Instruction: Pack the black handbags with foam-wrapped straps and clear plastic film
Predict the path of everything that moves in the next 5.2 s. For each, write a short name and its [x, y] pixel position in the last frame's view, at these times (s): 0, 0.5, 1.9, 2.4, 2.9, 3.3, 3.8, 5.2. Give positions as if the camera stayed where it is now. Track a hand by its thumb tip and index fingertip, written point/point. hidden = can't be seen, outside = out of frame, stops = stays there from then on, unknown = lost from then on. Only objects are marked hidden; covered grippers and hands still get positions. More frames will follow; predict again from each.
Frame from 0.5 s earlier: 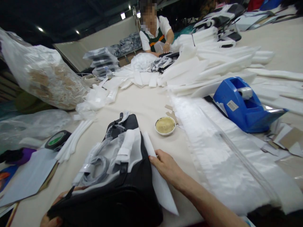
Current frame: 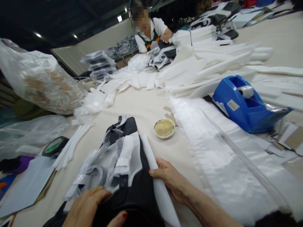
black handbag with wrapped straps: [116, 183] [123, 185] hidden [110, 187] [104, 193] [105, 189] hidden [102, 185]
white foam padding sheet: [111, 163] [128, 141] hidden [115, 139] [113, 140] [99, 193] hidden [95, 199]
white foam strip: [159, 184] [150, 184] [139, 169] [143, 177] [139, 176] [136, 176] [133, 185] [131, 176]
right hand: [149, 174]/[145, 167] [140, 177]/[144, 169] [133, 170]/[135, 164] [135, 170]/[135, 163] [134, 167]/[133, 164] [134, 170]/[131, 167] [129, 175]/[126, 171] [133, 171]/[125, 161]

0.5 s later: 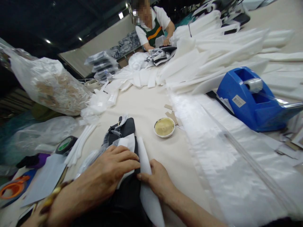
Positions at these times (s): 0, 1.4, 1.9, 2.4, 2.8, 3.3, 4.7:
black handbag with wrapped straps: [118, 186] hidden [109, 188] [104, 192] [104, 189] hidden [103, 184]
white foam padding sheet: [124, 144] hidden [113, 141] [113, 142] [98, 193] hidden [97, 198]
white foam strip: [148, 184] [137, 170] [141, 178] [136, 178] [134, 177] [132, 185] [130, 176]
right hand: [139, 177]/[143, 169] [132, 171]/[135, 164] [134, 170]/[135, 164] [132, 168]/[131, 165] [134, 170]/[131, 167] [129, 175]/[126, 171] [132, 172]/[126, 161]

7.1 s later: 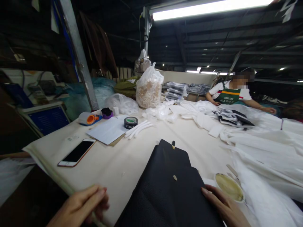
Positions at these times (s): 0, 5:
black handbag with wrapped straps: [170, 189] [189, 216]

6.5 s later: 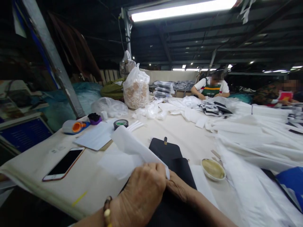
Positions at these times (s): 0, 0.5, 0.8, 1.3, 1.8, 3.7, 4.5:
translucent white wrapping sheet: [132, 154] [146, 148] [154, 153] [172, 143] [168, 153] [170, 180] [167, 165]
left hand: [149, 173]/[157, 176] [170, 170]/[174, 171] [182, 172]/[185, 170] [181, 215]/[173, 205] [151, 144]/[159, 152] [152, 166]/[156, 165] [151, 171]/[152, 166]
right hand: [154, 179]/[147, 174] [166, 167]/[167, 149] [170, 170]/[166, 169] [185, 156]/[184, 153] [193, 165]/[190, 164] [205, 176]/[199, 171] [198, 179]/[192, 178]

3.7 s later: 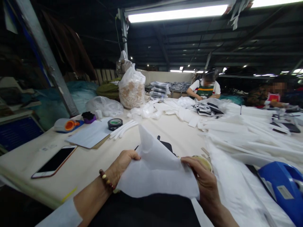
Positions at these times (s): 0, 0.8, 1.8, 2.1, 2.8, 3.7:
translucent white wrapping sheet: [157, 172] [155, 159] [153, 159] [152, 158] [154, 160] [152, 164]
left hand: [141, 159]/[146, 159] [139, 163]/[141, 159] [134, 157]/[137, 157] [132, 159]/[135, 155] [139, 160]/[145, 159] [147, 159]/[150, 151]
right hand: [187, 167]/[182, 162] [183, 170]/[178, 170] unknown

